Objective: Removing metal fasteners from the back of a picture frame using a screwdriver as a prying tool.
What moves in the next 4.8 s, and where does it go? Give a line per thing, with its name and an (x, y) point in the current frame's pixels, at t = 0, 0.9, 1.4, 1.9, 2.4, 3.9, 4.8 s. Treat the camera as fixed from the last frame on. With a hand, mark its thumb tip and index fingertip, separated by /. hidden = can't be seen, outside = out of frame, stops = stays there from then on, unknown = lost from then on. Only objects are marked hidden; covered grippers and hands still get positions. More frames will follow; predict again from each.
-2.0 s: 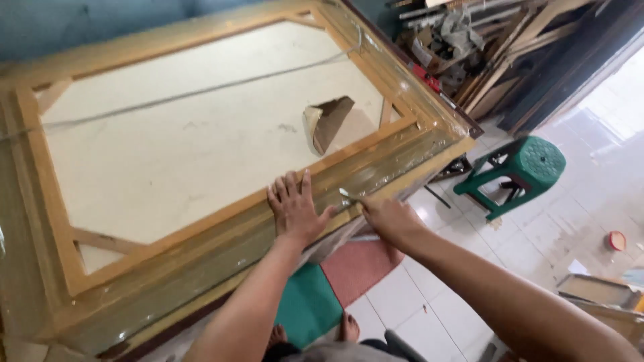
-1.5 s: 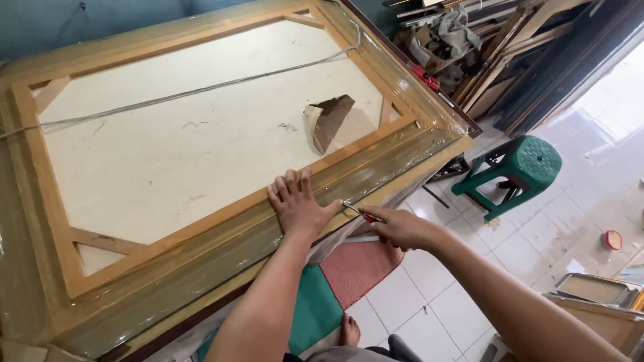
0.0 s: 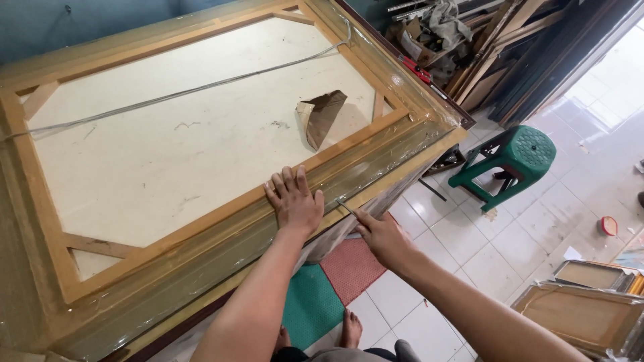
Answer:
red and black handled screwdriver: (355, 214) (359, 212) (358, 215) (350, 219) (341, 223) (343, 189) (384, 186)
left hand: (319, 194)/(301, 170) (335, 199)/(302, 168) (334, 198)/(303, 169) (334, 199)/(302, 169) (334, 199)/(302, 168) (330, 199)/(301, 168) (336, 207)/(330, 205)
right hand: (356, 224)/(353, 211) (360, 216)/(354, 204) (357, 221)/(354, 209) (349, 235)/(350, 226) (332, 224)/(332, 222) (337, 197)/(340, 199) (368, 185)/(369, 191)

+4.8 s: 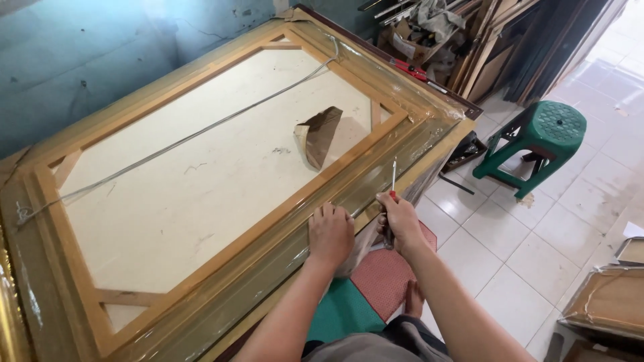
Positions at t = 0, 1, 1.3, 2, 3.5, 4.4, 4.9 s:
red and black handled screwdriver: (393, 195) (472, 83) (469, 80) (390, 166) (342, 251) (344, 243) (343, 242)
left hand: (350, 224)/(343, 222) (433, 139)/(425, 153) (439, 140)/(427, 152) (366, 220)/(363, 208) (306, 251)/(249, 225) stops
right hand: (377, 197)/(379, 203) (475, 90)/(467, 93) (469, 87)/(461, 88) (386, 181)/(384, 175) (351, 260)/(341, 247) (340, 246)/(341, 243) (340, 249)/(339, 245)

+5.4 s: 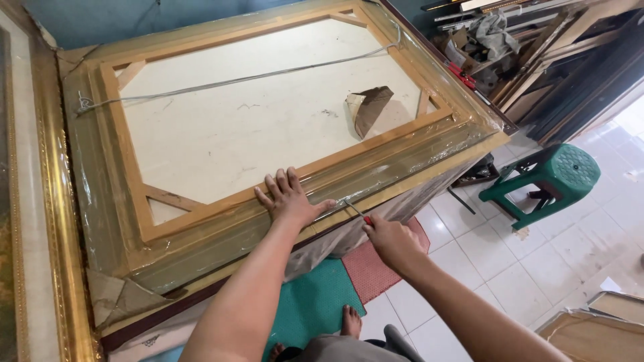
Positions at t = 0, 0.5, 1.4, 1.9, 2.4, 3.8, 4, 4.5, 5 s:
red and black handled screwdriver: (366, 219) (360, 225) (365, 191) (349, 204) (338, 214) (484, 143) (493, 133) (499, 120) (505, 124)
left hand: (335, 202)/(290, 171) (335, 203)/(291, 172) (335, 204)/(290, 172) (313, 201)/(307, 178) (287, 203)/(286, 201) (440, 143)/(435, 132) (461, 131)/(442, 130) (471, 121)/(455, 119) (446, 114)/(445, 116)
right hand: (361, 229)/(365, 229) (351, 231)/(359, 239) (354, 203)/(359, 202) (349, 220)/(354, 218) (336, 230)/(339, 226) (468, 144)/(464, 153) (476, 133)/(476, 146) (483, 117)/(477, 118) (491, 123)/(483, 131)

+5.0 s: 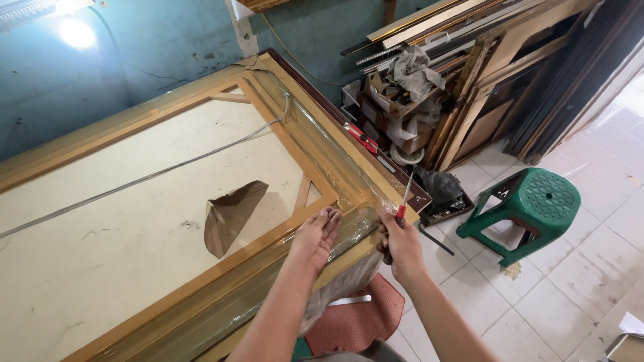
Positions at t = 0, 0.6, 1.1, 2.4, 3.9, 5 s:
red and black handled screwdriver: (401, 211) (362, 226) (308, 191) (187, 345) outside outside
left hand: (326, 211)/(330, 210) (288, 212)/(306, 236) (324, 247)/(309, 231) outside outside/(100, 333) outside
right hand: (383, 213)/(378, 222) (361, 244)/(360, 233) (301, 192)/(304, 199) outside/(187, 347) outside outside

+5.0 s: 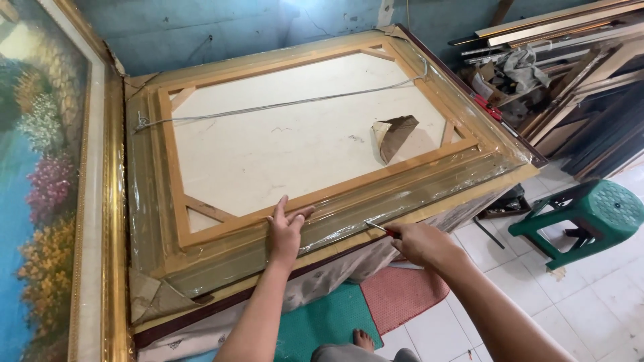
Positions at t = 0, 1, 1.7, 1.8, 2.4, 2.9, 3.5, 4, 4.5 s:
red and black handled screwdriver: (389, 232) (389, 237) (389, 238) (389, 241) (381, 248) (379, 249) (365, 219) (367, 212) (385, 200)
left hand: (300, 220)/(286, 195) (339, 227)/(312, 195) (337, 225)/(312, 193) (339, 226)/(312, 193) (349, 229)/(312, 193) (349, 234)/(311, 194) stops
right hand: (390, 238)/(387, 230) (387, 244)/(386, 236) (388, 244)/(386, 240) (386, 246)/(385, 242) (378, 250)/(376, 248) (376, 252)/(374, 261) (366, 226)/(365, 220) (363, 224)/(371, 218) (369, 206)/(371, 206)

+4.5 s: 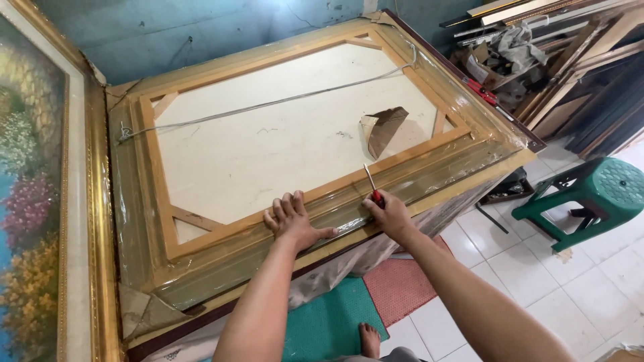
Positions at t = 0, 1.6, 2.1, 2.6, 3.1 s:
red and black handled screwdriver: (376, 195) (554, 148) (531, 126) (530, 160) (388, 199)
right hand: (360, 202)/(363, 201) (538, 154)/(538, 149) (525, 133)/(523, 131) (514, 158)/(512, 166) (382, 206)/(380, 205)

